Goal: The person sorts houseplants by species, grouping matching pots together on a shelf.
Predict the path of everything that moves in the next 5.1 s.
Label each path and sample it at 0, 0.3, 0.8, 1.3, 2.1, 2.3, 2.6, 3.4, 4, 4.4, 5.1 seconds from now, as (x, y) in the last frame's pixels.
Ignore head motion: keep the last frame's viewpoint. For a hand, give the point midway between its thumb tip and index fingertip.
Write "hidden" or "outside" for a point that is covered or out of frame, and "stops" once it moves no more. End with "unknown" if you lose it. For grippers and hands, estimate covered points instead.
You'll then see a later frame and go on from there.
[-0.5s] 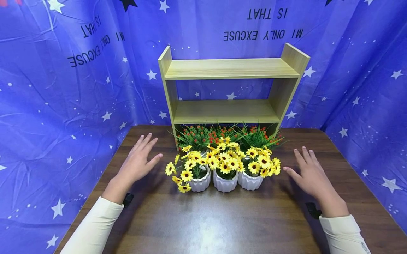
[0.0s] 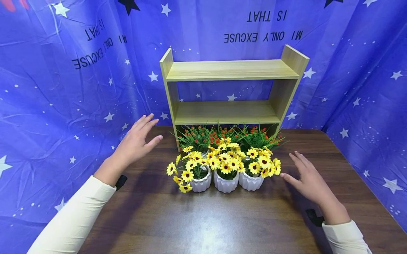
yellow flowers in white ribbed pot: (255, 171) (255, 171) (255, 171) (255, 171) (255, 171) (255, 171) (255, 171) (256, 172) (257, 172) (257, 169) (269, 152)
left hand: (159, 128) (160, 113) (166, 77) (169, 63) (172, 64) stops
right hand: (286, 165) (282, 169) (275, 172) (271, 175) (264, 182) (263, 178) (260, 179) (257, 172) (256, 174) (258, 176) (268, 160)

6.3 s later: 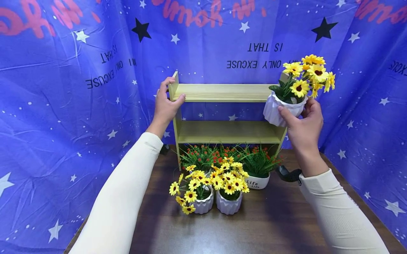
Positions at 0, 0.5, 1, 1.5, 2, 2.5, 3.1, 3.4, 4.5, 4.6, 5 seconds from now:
yellow flowers in white ribbed pot: (291, 95) (289, 87) (287, 77) (282, 71) (279, 70) stops
right hand: (290, 101) (289, 92) (288, 84) (283, 78) (281, 75) (280, 72) (283, 77) (287, 87) (283, 142) (281, 146) (267, 166)

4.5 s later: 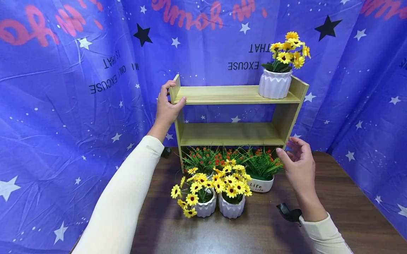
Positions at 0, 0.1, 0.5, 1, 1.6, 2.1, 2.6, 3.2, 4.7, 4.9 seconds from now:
yellow flowers in white ribbed pot: (232, 193) (232, 193) (232, 193) (232, 193) (232, 193) (232, 193) (231, 192) (231, 191) (255, 141) (256, 130)
right hand: (285, 144) (283, 148) (269, 169) (257, 190) (243, 199) (238, 199) (233, 198) (234, 198) (259, 149) (261, 137)

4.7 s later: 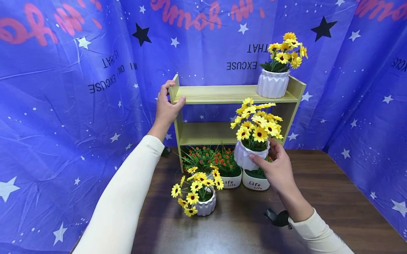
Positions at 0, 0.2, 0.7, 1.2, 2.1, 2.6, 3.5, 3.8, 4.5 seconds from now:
yellow flowers in white ribbed pot: (254, 140) (255, 129) (263, 96) (258, 81) (252, 74) (247, 71) (243, 68) stops
right hand: (258, 147) (260, 135) (266, 103) (261, 89) (256, 82) (254, 77) (249, 75) (247, 75) (246, 79)

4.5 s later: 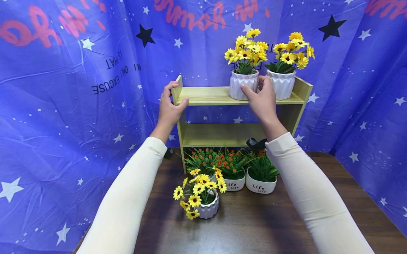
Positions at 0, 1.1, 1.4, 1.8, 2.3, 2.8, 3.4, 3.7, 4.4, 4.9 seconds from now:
right hand: (250, 80) (247, 159) (240, 172) (232, 184) (224, 193) (215, 199) (210, 200) (209, 201) (208, 198) (209, 194)

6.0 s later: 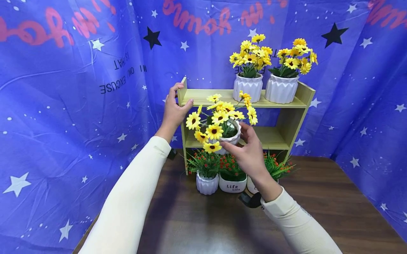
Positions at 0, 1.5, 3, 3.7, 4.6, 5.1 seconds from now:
drooping yellow flowers in white ribbed pot: (223, 129) (211, 80) (211, 76) stops
right hand: (229, 134) (218, 85) (265, 121) (298, 170) (276, 184) (270, 181)

